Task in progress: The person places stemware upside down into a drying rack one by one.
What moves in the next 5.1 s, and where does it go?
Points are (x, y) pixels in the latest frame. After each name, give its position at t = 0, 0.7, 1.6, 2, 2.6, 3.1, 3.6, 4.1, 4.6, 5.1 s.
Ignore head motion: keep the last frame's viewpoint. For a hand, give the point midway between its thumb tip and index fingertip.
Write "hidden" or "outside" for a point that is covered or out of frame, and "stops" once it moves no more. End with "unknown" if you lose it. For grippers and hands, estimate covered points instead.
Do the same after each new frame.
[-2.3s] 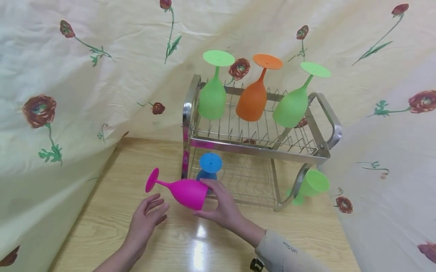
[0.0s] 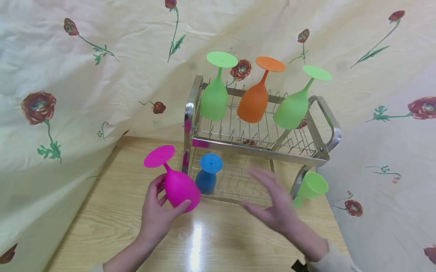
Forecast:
pink plastic goblet: (177, 184) (240, 195) (255, 179) (249, 177) (244, 179) (244, 181) (252, 178) stops
left hand: (186, 186) (240, 192) (253, 183) (250, 183) (245, 183) (244, 185) (237, 201) (210, 201) (194, 200) (192, 198)
right hand: (253, 187) (354, 128) (340, 126) (341, 125) (341, 126) (341, 126) (342, 127) (355, 156) (343, 180) (332, 185)

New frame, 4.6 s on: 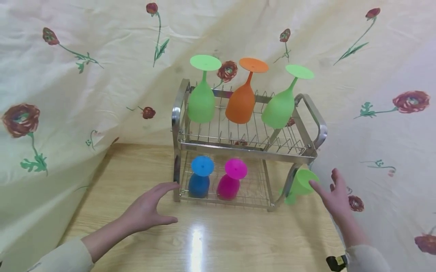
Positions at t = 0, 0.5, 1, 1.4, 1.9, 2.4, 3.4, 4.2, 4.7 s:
green plastic goblet: (301, 185) (301, 185) (302, 183) (303, 185) (315, 203) (280, 207) (221, 198) (216, 195) (206, 198)
left hand: (186, 203) (183, 202) (184, 203) (184, 205) (187, 207) (192, 208) (214, 206) (211, 205) (199, 205)
right hand: (332, 174) (322, 180) (316, 181) (318, 182) (333, 198) (298, 201) (238, 193) (235, 191) (235, 196)

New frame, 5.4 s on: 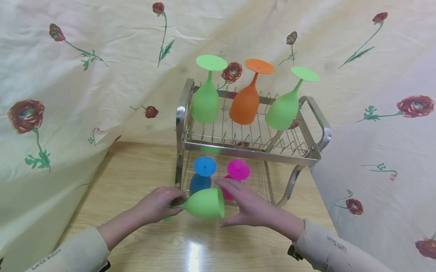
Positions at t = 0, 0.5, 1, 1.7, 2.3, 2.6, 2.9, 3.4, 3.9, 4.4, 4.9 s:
green plastic goblet: (200, 204) (197, 206) (195, 206) (184, 202) (179, 200) (178, 199) (177, 199) (174, 198) (171, 199) (168, 195) (193, 194)
left hand: (191, 207) (189, 208) (188, 199) (163, 203) (170, 203) (175, 199) (179, 199) (181, 196) (177, 196) (176, 194) (201, 196)
right hand: (224, 203) (219, 206) (217, 208) (205, 207) (200, 205) (200, 205) (199, 205) (195, 205) (195, 208) (234, 193) (312, 161)

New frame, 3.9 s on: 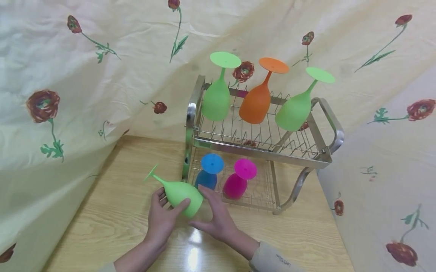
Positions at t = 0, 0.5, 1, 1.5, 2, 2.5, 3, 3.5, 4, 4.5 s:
green plastic goblet: (178, 194) (176, 190) (201, 191) (237, 202) (256, 202) (274, 199) (276, 190) stops
left hand: (184, 192) (184, 190) (208, 193) (246, 206) (265, 207) (280, 205) (280, 195) stops
right hand: (202, 205) (242, 192) (324, 165) (351, 141) (344, 133) stops

